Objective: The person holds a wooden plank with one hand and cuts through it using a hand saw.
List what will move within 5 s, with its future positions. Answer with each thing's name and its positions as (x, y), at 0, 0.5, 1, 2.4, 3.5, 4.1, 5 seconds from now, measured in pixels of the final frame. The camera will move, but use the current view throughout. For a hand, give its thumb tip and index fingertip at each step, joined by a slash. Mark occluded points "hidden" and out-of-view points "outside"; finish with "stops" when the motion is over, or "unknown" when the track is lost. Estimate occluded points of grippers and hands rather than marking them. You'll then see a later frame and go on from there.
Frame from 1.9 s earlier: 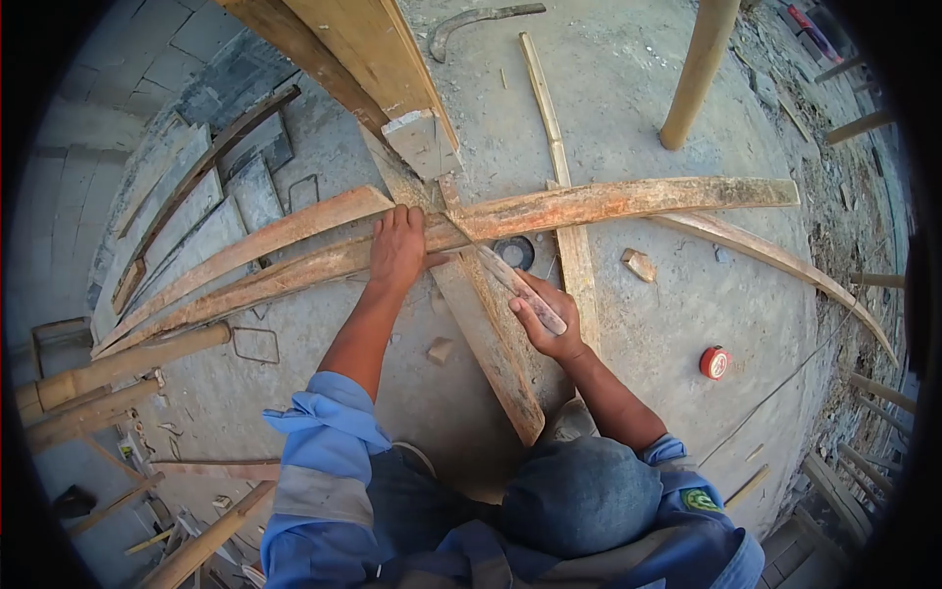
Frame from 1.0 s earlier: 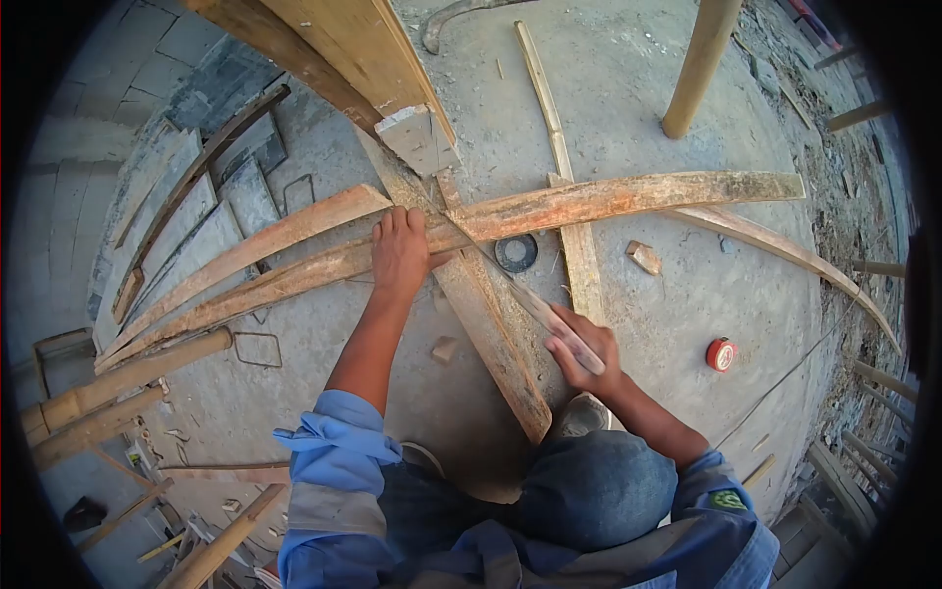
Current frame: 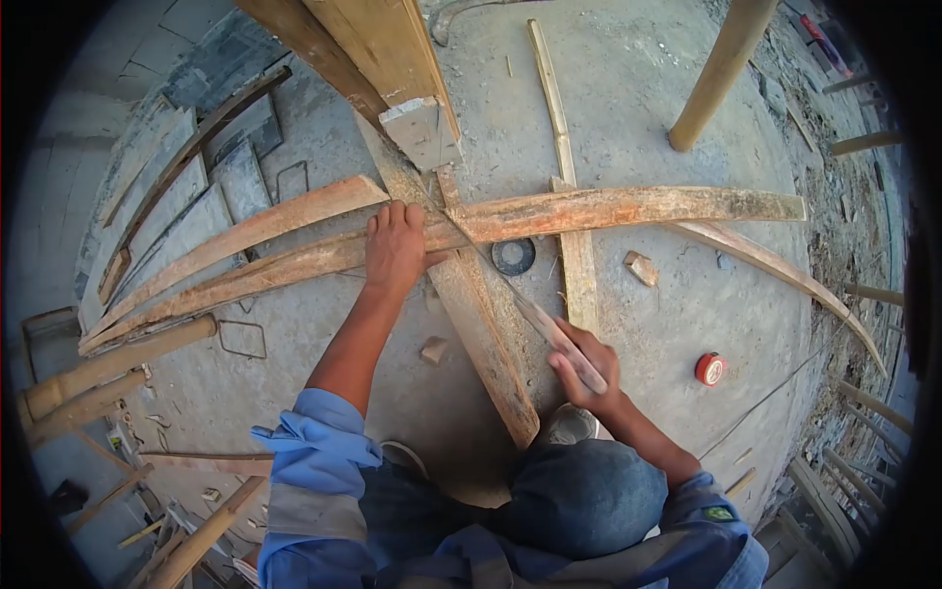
hand saw with wooden handle: (500, 277) (513, 290) (506, 286) (534, 312) (518, 293) (472, 245) (514, 296)
right hand: (551, 356)/(559, 322) (560, 381)/(570, 344) (555, 375)/(564, 336) (589, 411)/(599, 375) (568, 385)/(580, 349) (510, 319)/(523, 286) (564, 390)/(575, 355)

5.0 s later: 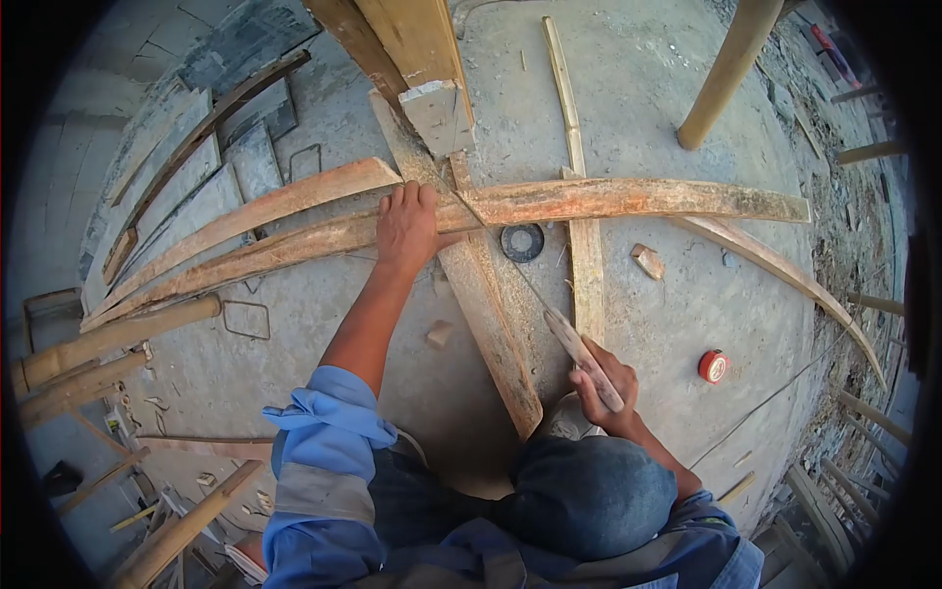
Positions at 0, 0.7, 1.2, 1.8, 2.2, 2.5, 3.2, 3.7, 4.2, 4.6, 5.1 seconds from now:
hand saw with wooden handle: (524, 277) (473, 215) (462, 201) (503, 247) (463, 204) (531, 278) (478, 203) stops
right hand: (571, 372)/(582, 338) (506, 275)/(516, 245) (498, 262)/(505, 231) (541, 325)/(552, 291) (500, 265)/(508, 238) (582, 370)/(593, 334) (504, 264)/(508, 243) (498, 272)/(504, 246) stops

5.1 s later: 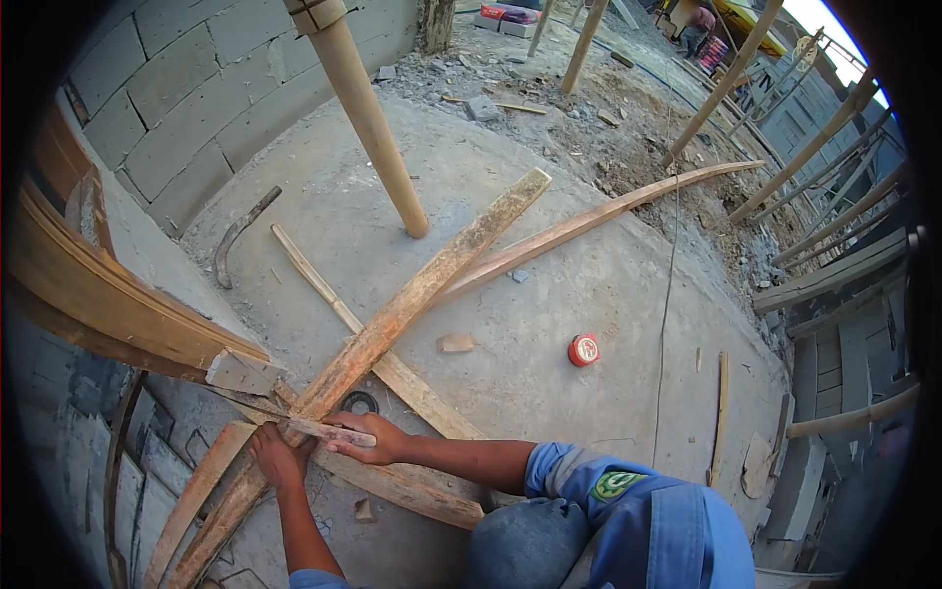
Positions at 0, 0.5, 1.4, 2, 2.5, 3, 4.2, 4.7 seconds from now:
hand saw with wooden handle: (286, 420) (285, 419) (286, 417) (281, 414) (280, 414) (276, 415) (355, 435) (368, 436)
right hand: (333, 449)/(325, 425) (333, 450)/(325, 423) (334, 448)/(324, 423) (324, 444)/(319, 424) (320, 442)/(317, 421) (322, 446)/(317, 420) (427, 464)/(414, 438) (446, 468)/(432, 441)

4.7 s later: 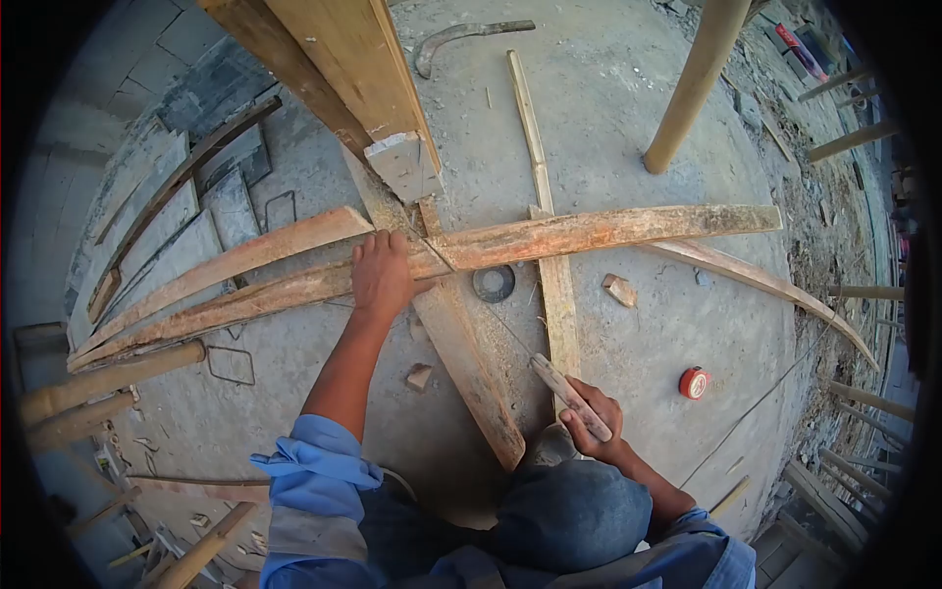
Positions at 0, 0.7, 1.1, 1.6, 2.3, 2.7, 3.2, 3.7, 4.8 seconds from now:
hand saw with wooden handle: (506, 327) (453, 269) (484, 306) (480, 298) (459, 277) (437, 256) (437, 255) (438, 259) (482, 300)
right hand: (560, 413)/(567, 379) (493, 334)/(500, 301) (537, 384)/(544, 352) (524, 376)/(535, 343) (497, 349)/(506, 316) (478, 327)/(488, 291) (477, 323)/(486, 290) (482, 330)/(490, 298) (533, 383)/(543, 348)

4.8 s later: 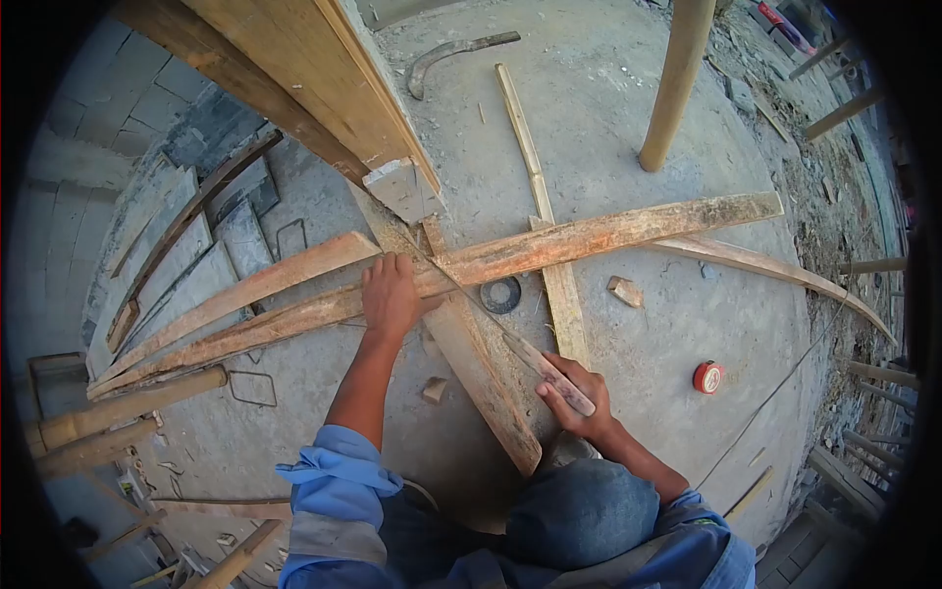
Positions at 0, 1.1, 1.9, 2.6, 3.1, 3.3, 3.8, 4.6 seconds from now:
hand saw with wooden handle: (486, 312) (506, 332) (462, 290) (503, 325) (508, 329) (444, 276) (442, 276) (491, 319)
right hand: (540, 388)/(548, 354) (561, 409)/(564, 374) (507, 358)/(512, 324) (549, 404)/(557, 368) (563, 409)/(571, 372) (484, 337)/(491, 301) (485, 340)/(492, 309) (545, 391)/(551, 361)

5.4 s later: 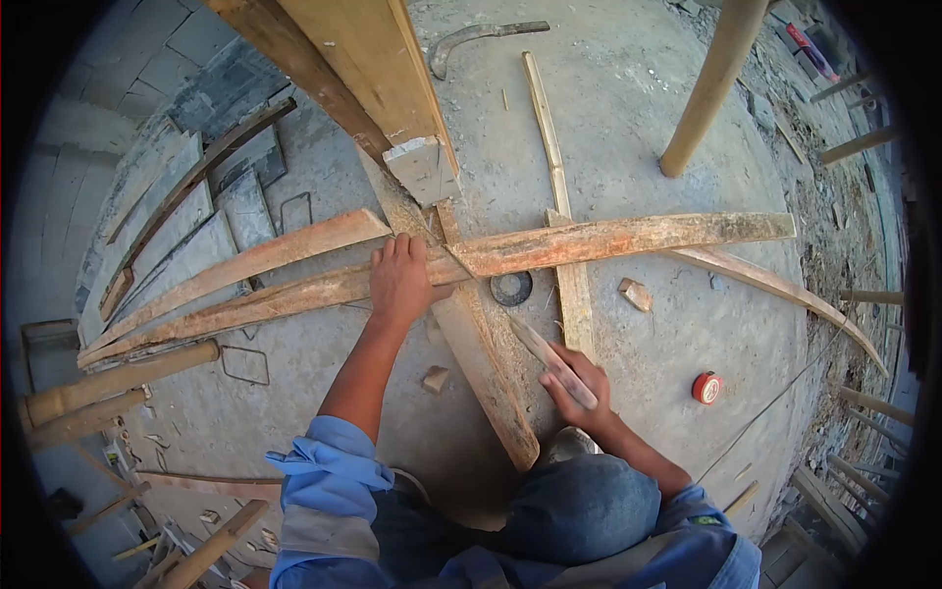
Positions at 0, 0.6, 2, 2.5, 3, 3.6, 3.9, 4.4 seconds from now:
hand saw with wooden handle: (495, 300) (526, 337) (517, 326) (527, 338) (526, 340) (512, 320) (503, 311) (509, 318)
right hand: (540, 380)/(550, 346) (570, 419)/(581, 386) (565, 411)/(576, 378) (575, 422)/(587, 390) (572, 424)/(582, 391) (557, 402)/(567, 368) (545, 383)/(553, 352) (550, 395)/(561, 361)

